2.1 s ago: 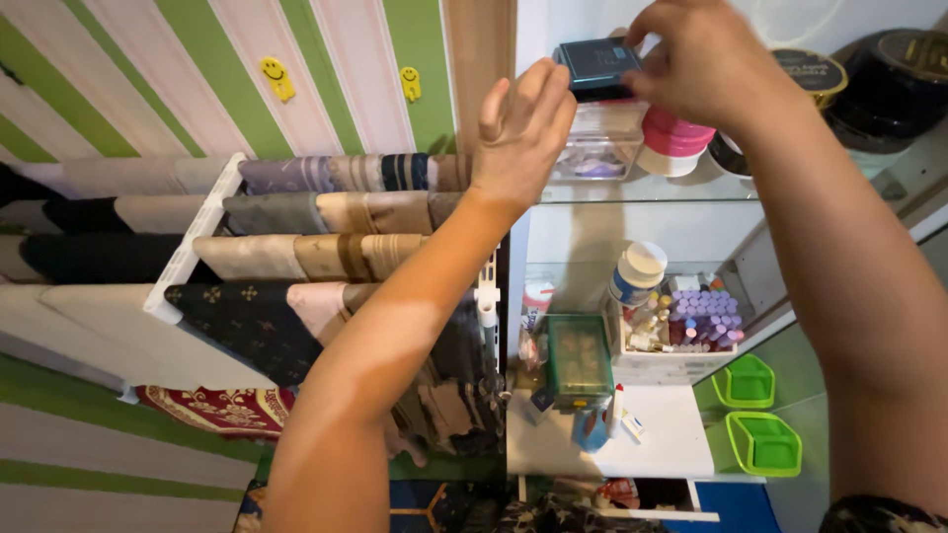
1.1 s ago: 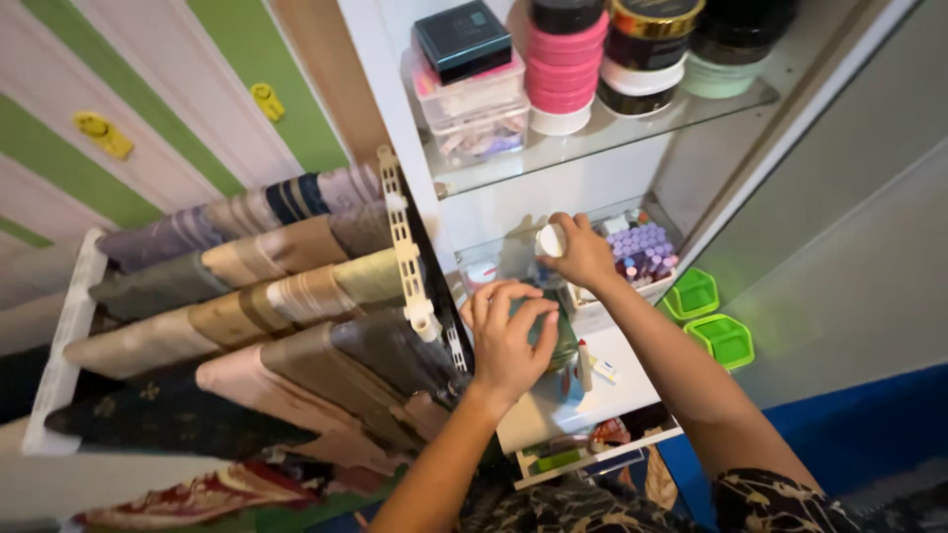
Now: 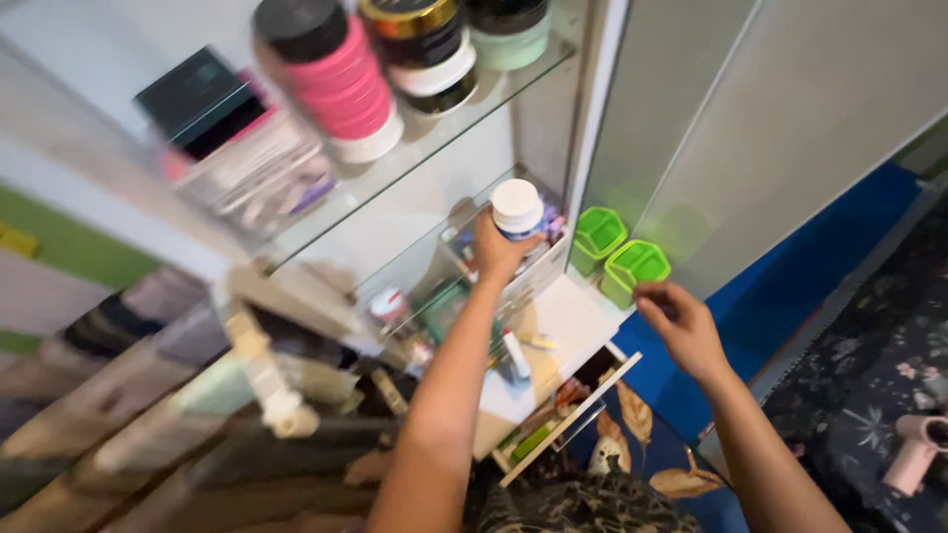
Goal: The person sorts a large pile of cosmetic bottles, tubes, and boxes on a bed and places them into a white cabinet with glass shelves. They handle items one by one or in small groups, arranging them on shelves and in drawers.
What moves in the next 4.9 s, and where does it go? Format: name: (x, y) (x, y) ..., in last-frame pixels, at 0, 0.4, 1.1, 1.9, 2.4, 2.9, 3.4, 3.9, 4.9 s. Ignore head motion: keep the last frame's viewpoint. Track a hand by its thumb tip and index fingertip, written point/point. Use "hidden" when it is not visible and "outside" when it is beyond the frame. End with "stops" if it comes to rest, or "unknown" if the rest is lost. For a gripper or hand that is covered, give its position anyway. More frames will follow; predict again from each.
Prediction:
blue-labelled jar with white lid: (517, 212) (524, 169) (571, 158) hidden hidden hidden hidden hidden hidden
left hand: (544, 239)/(506, 207) (534, 202)/(513, 171) (770, 398)/(758, 353) outside outside outside outside outside outside
right hand: (642, 306)/(640, 293) (737, 351)/(733, 345) (902, 493)/(891, 485) outside outside outside outside outside outside

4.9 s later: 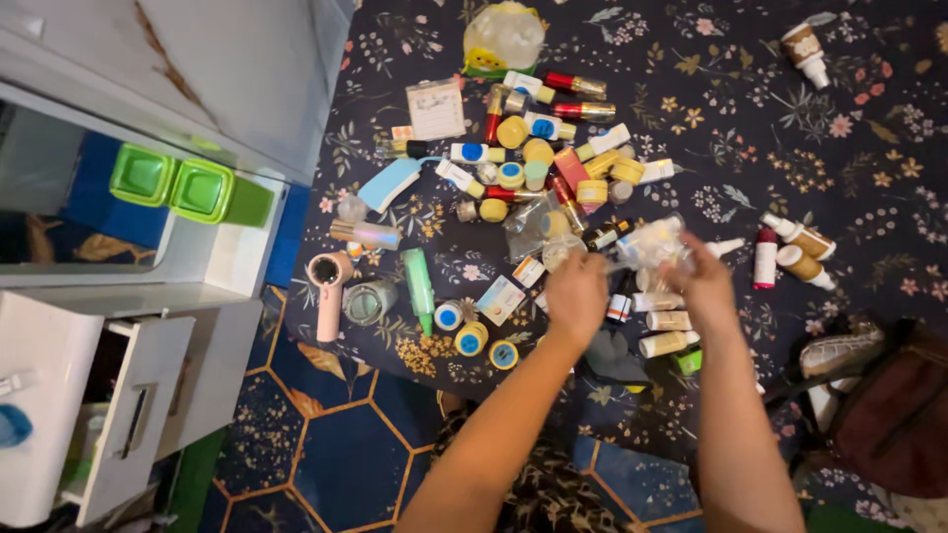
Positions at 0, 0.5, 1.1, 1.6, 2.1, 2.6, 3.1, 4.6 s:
clear plastic wrapper: (649, 246) (590, 257) (494, 223) (361, 90) outside (381, 296) stops
gold-labelled spray bottle: (660, 379) (660, 379) (660, 379) (660, 379) (660, 379) (701, 303) (696, 309) (579, 440)
white spray bottle with pink label: (658, 301) (658, 301) (658, 301) (658, 301) (658, 301) (658, 301) (658, 301) (617, 332)
white spray bottle with pink label: (668, 320) (668, 320) (668, 320) (668, 320) (668, 320) (668, 320) (668, 320) (623, 370)
left hand: (599, 272)/(599, 266) (534, 241)/(516, 239) (480, 229)/(480, 212) (386, 112)/(358, 94) (388, 26)/(326, 10) (404, 131)/(366, 100) (498, 279)/(481, 250) (611, 377)/(612, 373)
right hand: (662, 268)/(675, 240) (574, 276)/(598, 264) (511, 222)/(518, 212) (455, 178)/(482, 156) (577, 300)/(583, 294) (678, 296)/(724, 295) (704, 339)/(724, 322) (621, 411)/(614, 386)

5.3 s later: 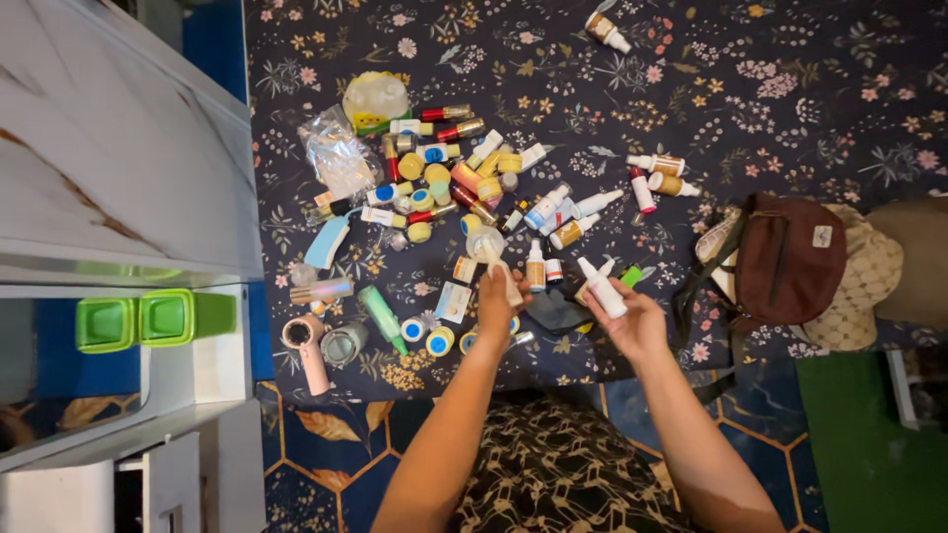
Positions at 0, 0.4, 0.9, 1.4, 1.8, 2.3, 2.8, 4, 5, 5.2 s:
gold-labelled spray bottle: (535, 266) (535, 266) (535, 266) (518, 241) (573, 218) (623, 208) (623, 208) (623, 208) hidden hidden
white spray bottle with pink label: (504, 278) (524, 281) (515, 268) (460, 302) (452, 275) (444, 273) (448, 271) (323, 342) outside outside
white spray bottle with pink label: (601, 289) (596, 252) (531, 272) (451, 316) (443, 288) (436, 287) (437, 286) (308, 371) outside outside
white spray bottle with blue base: (547, 206) (547, 206) (547, 206) (547, 206) (547, 206) (544, 184) (561, 166) (317, 345) outside outside
slim pale blue spray bottle: (595, 203) (595, 203) (595, 203) (595, 203) (595, 203) (595, 203) (568, 144) (505, 324) hidden outside
left hand: (503, 269)/(516, 274) (520, 271)/(527, 271) (539, 277)/(523, 267) (452, 306)/(458, 294) (452, 278)/(450, 261) (443, 278)/(447, 260) (446, 280)/(453, 259) (316, 373)/(320, 324) outside outside
right hand: (626, 300)/(612, 277) (607, 258)/(595, 241) (531, 302)/(540, 263) (510, 263)/(528, 239) (557, 238)/(570, 221) (553, 187)/(586, 175) (570, 183)/(600, 159) (566, 252)/(561, 230) outside outside

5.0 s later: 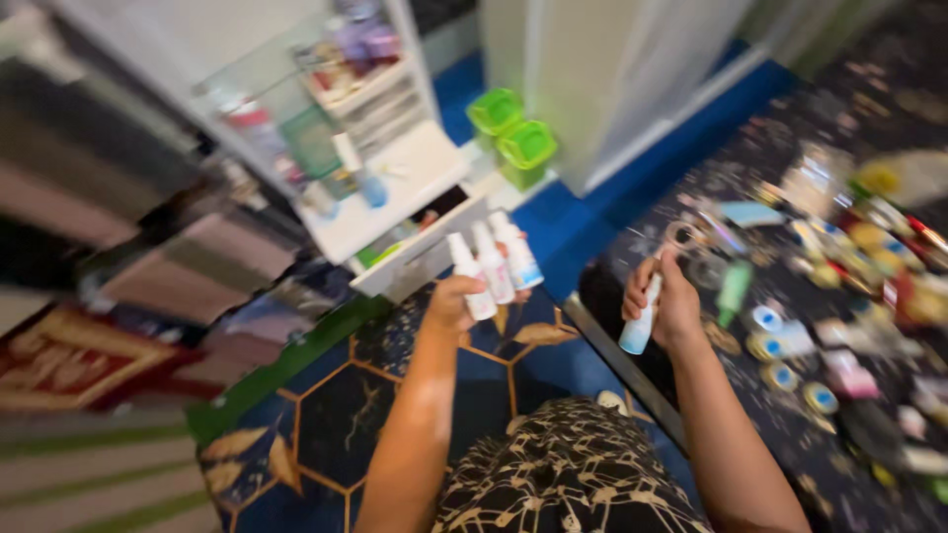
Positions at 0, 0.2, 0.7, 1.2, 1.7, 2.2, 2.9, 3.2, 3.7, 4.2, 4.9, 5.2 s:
blue-labelled jar with white lid: (360, 12) (360, 12) (360, 12) (360, 12) (360, 12) outside outside stops
white spray bottle with pink label: (493, 265) (428, 260) (304, 137) (209, 51) (223, 6) outside outside stops
white spray bottle with pink label: (471, 278) (425, 272) (323, 177) (242, 95) (257, 47) (268, 11) (264, 4) (266, 1) (258, 18) outside stops
white spray bottle with blue base: (517, 253) (473, 244) (379, 166) (298, 34) outside outside outside outside outside stops
slim pale blue spray bottle: (641, 315) (515, 280) (375, 111) outside hidden hidden hidden hidden (313, 13) (304, 10) outside outside
left hand: (477, 286)/(508, 249) (433, 282)/(462, 247) (334, 190)/(366, 164) (258, 93)/(267, 73) (277, 51)/(268, 33) (285, 23)/outside (285, 14)/outside (286, 8)/outside (278, 28)/(253, 17) (275, 14)/outside (275, 16)/(255, 2) (266, 23)/(252, 11)
right hand: (671, 253)/(646, 287) (522, 236)/(517, 235) (371, 140)/(374, 145) (285, 15)/(290, 17) outside outside (301, 5)/outside (301, 5)/outside (320, 8)/(324, 4) outside outside outside

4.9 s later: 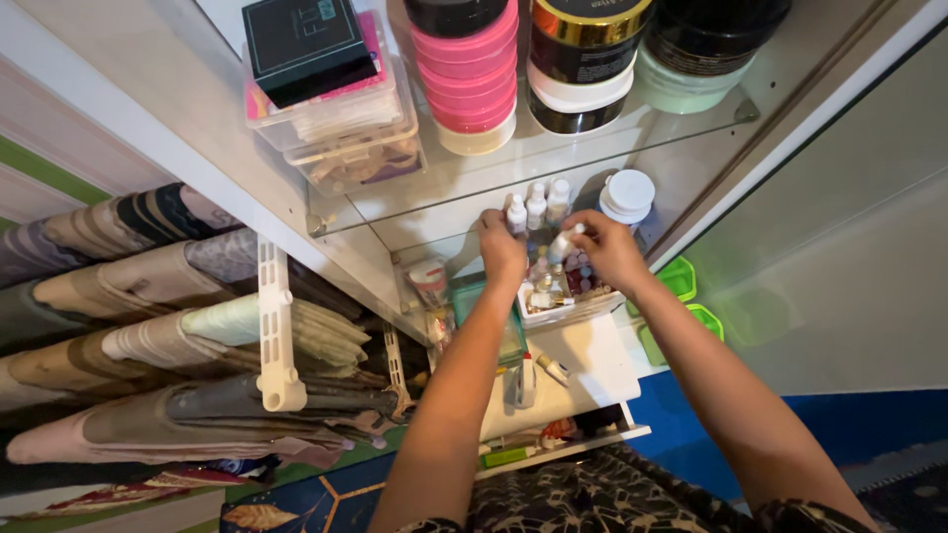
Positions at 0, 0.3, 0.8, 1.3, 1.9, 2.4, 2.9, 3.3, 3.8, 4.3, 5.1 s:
blue-labelled jar with white lid: (624, 201) (624, 201) (609, 201) (552, 267) (434, 260) hidden hidden hidden hidden hidden hidden
slim pale blue spray bottle: (561, 246) (541, 236) (528, 225) (528, 225) hidden hidden hidden hidden hidden hidden hidden
left hand: (518, 231)/(502, 214) (502, 231)/(492, 217) (528, 247)/(506, 234) (561, 300)/(532, 250) (483, 266)/(406, 259) (879, 467)/(881, 433) outside outside outside outside outside
right hand: (571, 239)/(567, 226) (550, 227)/(542, 213) (596, 209)/(611, 169) (539, 278)/(555, 232) (574, 365)/(574, 334) outside outside outside outside outside outside

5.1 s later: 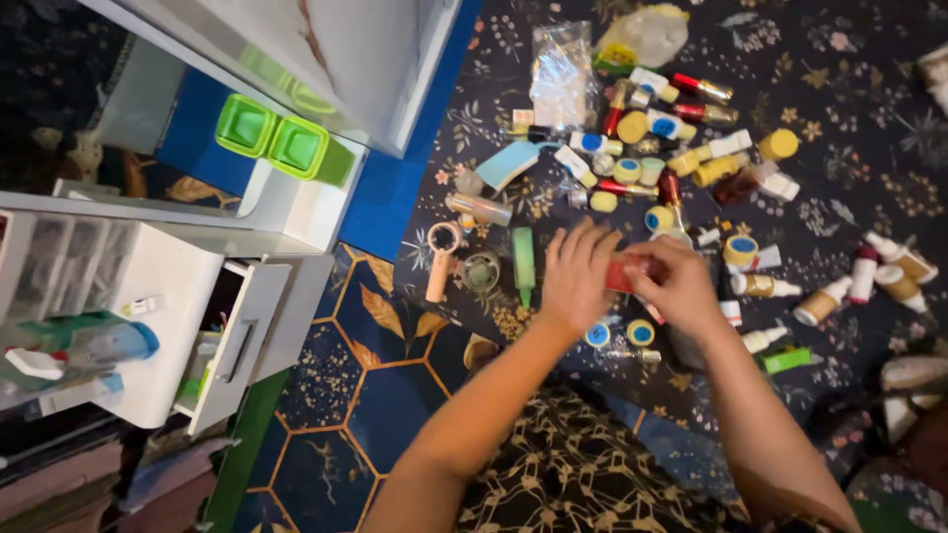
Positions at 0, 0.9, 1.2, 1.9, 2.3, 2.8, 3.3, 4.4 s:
dark grey cloth: (684, 348) (644, 276) (625, 269) (637, 249) hidden hidden hidden hidden
red rectangular box: (625, 272) (623, 328) (622, 350) (618, 307) (500, 217) (523, 235) (567, 281) (428, 304)
red and gold bottle: (671, 194) (671, 194) (671, 194) (671, 194) (651, 189) (676, 184) (591, 251) (404, 300)
left hand: (608, 286)/(613, 236) (624, 332)/(624, 312) (607, 385)/(617, 351) (609, 334)/(606, 301) (520, 214)/(493, 190) (538, 226)/(520, 209) (599, 265)/(595, 233) (342, 347)/(341, 310)
right hand: (631, 265)/(635, 247) (631, 315)/(658, 298) (641, 275)/(628, 272) (635, 248)/(648, 254) (649, 198)/(673, 191) (666, 191)/(677, 196) (592, 292)/(598, 259) (401, 318)/(395, 301)

